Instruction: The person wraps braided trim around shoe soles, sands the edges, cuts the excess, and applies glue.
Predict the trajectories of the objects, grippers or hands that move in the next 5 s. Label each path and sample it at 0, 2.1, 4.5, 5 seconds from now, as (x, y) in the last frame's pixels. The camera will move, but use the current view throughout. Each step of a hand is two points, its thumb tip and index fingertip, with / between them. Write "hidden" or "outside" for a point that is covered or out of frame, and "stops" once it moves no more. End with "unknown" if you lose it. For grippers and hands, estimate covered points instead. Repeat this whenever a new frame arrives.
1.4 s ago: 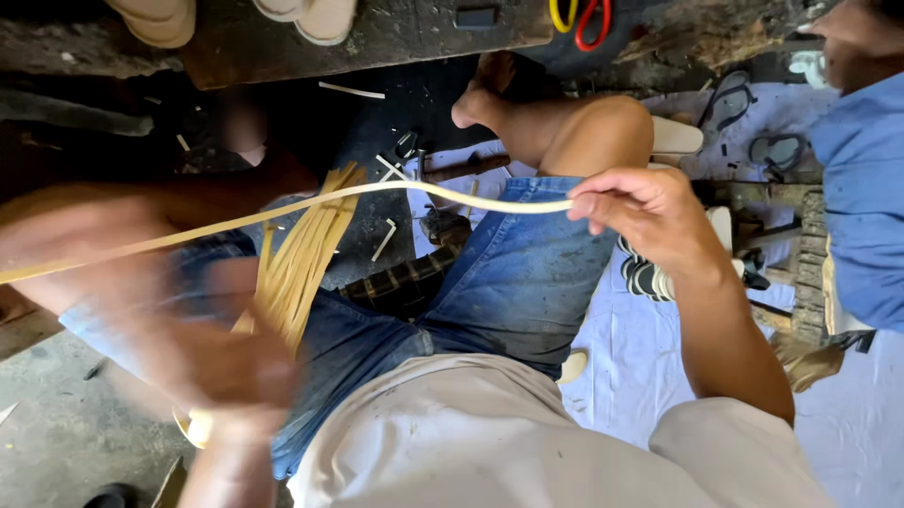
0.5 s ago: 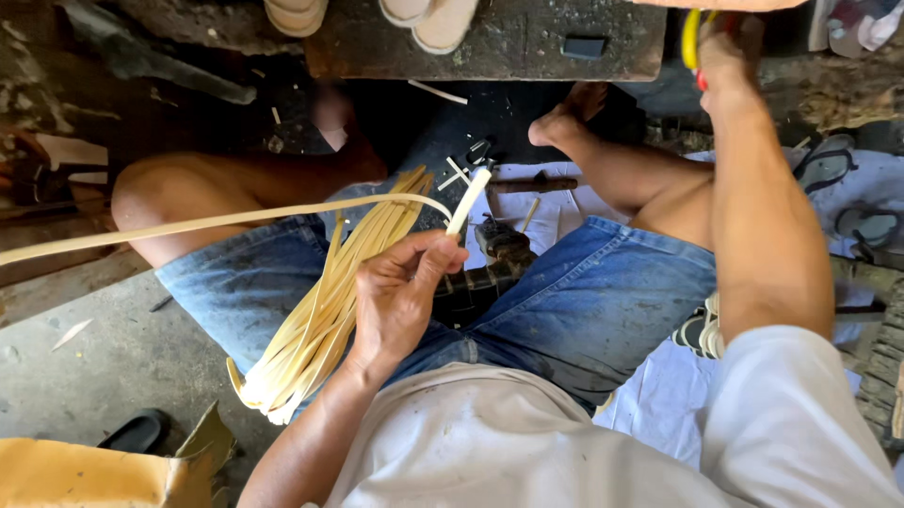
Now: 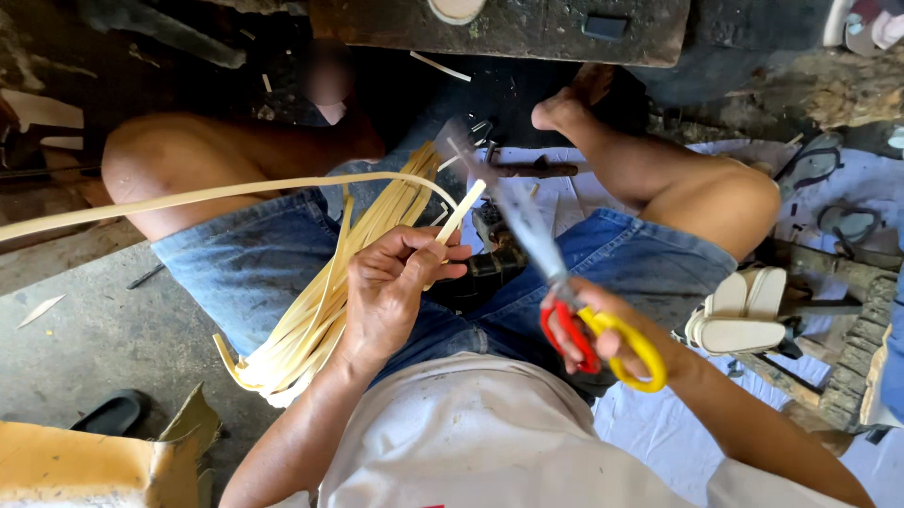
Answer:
single cream trim strip: (381, 176) (279, 203) (372, 282) (357, 221)
red and yellow handled scissors: (565, 296) outside (681, 191) (516, 300)
bundle of cream trim strips: (332, 289) (407, 315) (395, 320) (395, 320)
left hand: (439, 245)/(449, 251) (243, 268)/(244, 268) (310, 251)/(325, 231) (376, 178)/(387, 176)
right hand: (608, 338)/(542, 303) (473, 193)/(480, 184) (670, 200)/(634, 166) (560, 352)/(469, 265)

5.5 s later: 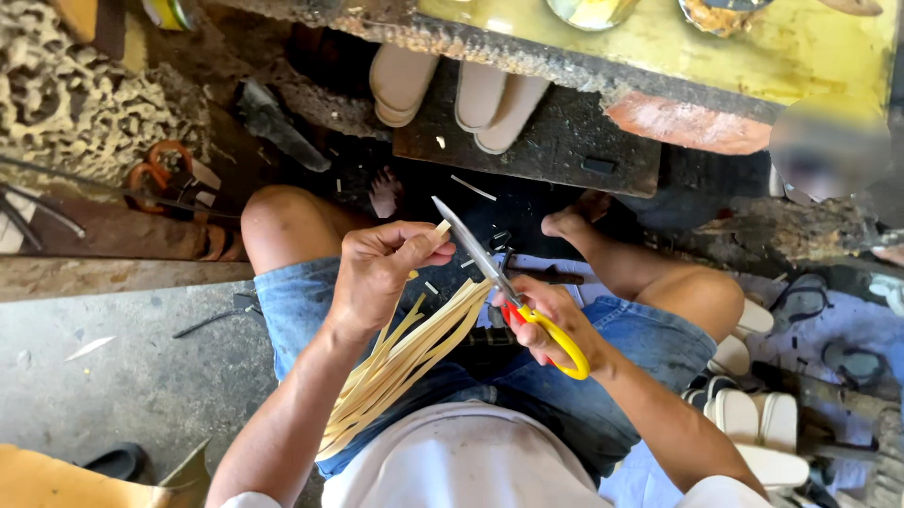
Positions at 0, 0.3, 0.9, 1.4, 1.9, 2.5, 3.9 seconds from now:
single cream trim strip: (421, 251) (421, 266) (412, 263) (424, 287) (463, 170) (491, 151) (541, 183)
red and yellow handled scissors: (516, 299) (638, 205) (676, 176) stops
small dark flat glue applicator: (599, 164) (599, 164) (595, 168) (592, 171) outside outside (602, 163)
left hand: (439, 236)/(446, 235) (422, 271)/(434, 280) (404, 265)/(407, 254) (420, 274)/(428, 270) (488, 83)/(492, 83) (499, 103)/(503, 103) (542, 191)/(543, 188)
right hand: (516, 333)/(499, 305) (629, 213)/(644, 190) (606, 178)/(606, 175) (588, 195)/(584, 171) outside outside (616, 153)/(625, 113)

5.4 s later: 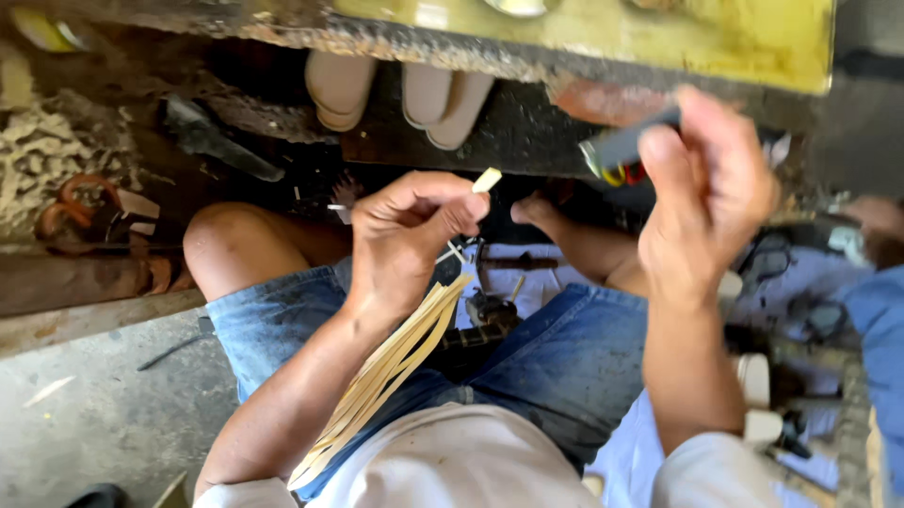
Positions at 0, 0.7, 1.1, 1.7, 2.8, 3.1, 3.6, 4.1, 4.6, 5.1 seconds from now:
single cream trim strip: (473, 190) (485, 246) (466, 231) (472, 218) (506, 225) (447, 213) (446, 160) (513, 260) (523, 290) (606, 336)
small dark flat glue applicator: (621, 145) (550, 214) (553, 170) (505, 200) (543, 128) stops
left hand: (478, 204)/(471, 193) (484, 254)/(486, 242) (473, 242)/(466, 233) (473, 225)/(473, 226) (489, 237)/(474, 201) (443, 216)/(443, 208) (460, 178)/(460, 160) (442, 202)/(451, 172) (311, 312)/(275, 271) (410, 297)/(390, 270)
right hand: (656, 138)/(680, 103) (576, 201)/(587, 170) (553, 162)/(557, 147) (523, 198)/(535, 175) (496, 241)/(489, 238) (465, 213)/(463, 207) (462, 175)/(456, 163) (517, 258)/(503, 252) (529, 278)/(526, 271) (651, 299)/(645, 293)

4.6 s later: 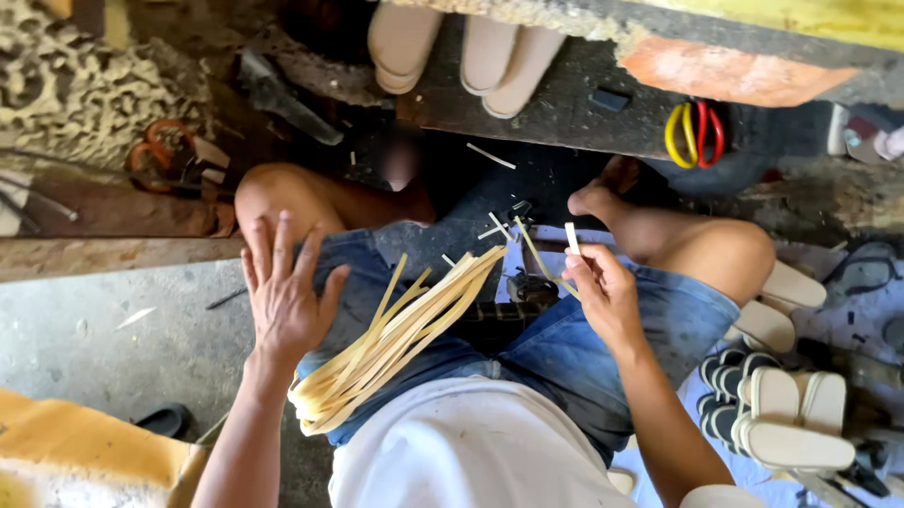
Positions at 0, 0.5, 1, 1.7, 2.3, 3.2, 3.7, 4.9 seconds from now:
single cream trim strip: (565, 268) (650, 325) (598, 420) (549, 407) (549, 416) (731, 305) (570, 240) (533, 249)
bundle of cream trim strips: (388, 343) (388, 343) (438, 323) (437, 323) (448, 339) (413, 375) stops
beige shoe sole: hidden hidden (650, 448) (602, 428) (598, 428) (618, 303) (452, 170) (428, 251)
beige shoe sole: hidden (742, 412) (655, 421) (661, 402) (661, 402) hidden hidden hidden
left hand: (349, 266)/(319, 224) (446, 263)/(430, 235) (496, 374)/(485, 324) (504, 373)/(495, 318) (510, 386)/(493, 318) (545, 280)/(562, 249) (411, 207)/(402, 173) (390, 239)/(378, 214)
right hand: (572, 256)/(570, 249) (708, 291)/(702, 285) (649, 425)/(636, 434) (611, 420)/(591, 432) (599, 435)/(586, 456) (670, 273)/(651, 244) (606, 140)/(571, 166) (495, 206)/(491, 219)

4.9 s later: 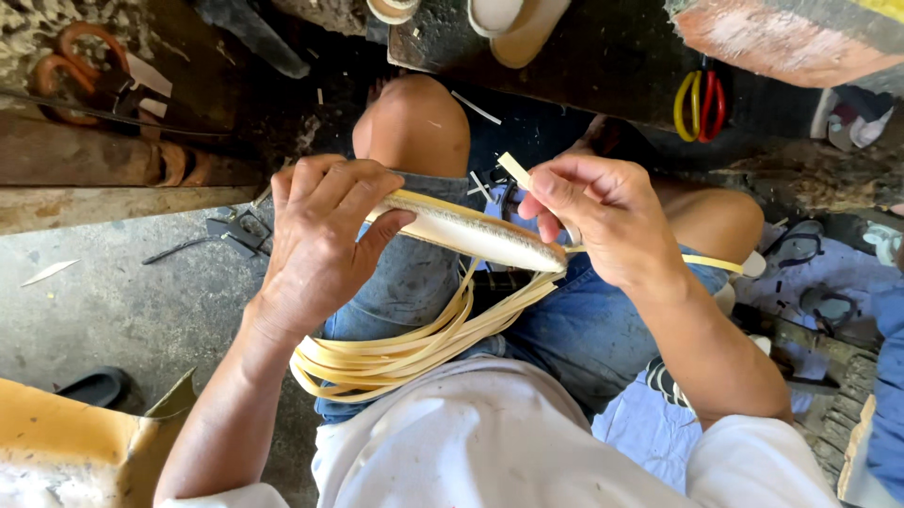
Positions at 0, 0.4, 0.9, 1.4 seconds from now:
single cream trim strip: (572, 233) (561, 218) (508, 234) (482, 236)
beige shoe sole: (459, 230) (455, 247) (432, 243) (402, 234)
left hand: (412, 213)/(397, 182) (415, 239)/(402, 207) (410, 240)/(377, 194) (372, 217)/(349, 188)
right hand: (534, 183)/(524, 195) (515, 227)/(521, 206) (478, 224)/(469, 220) (459, 217)/(451, 212)

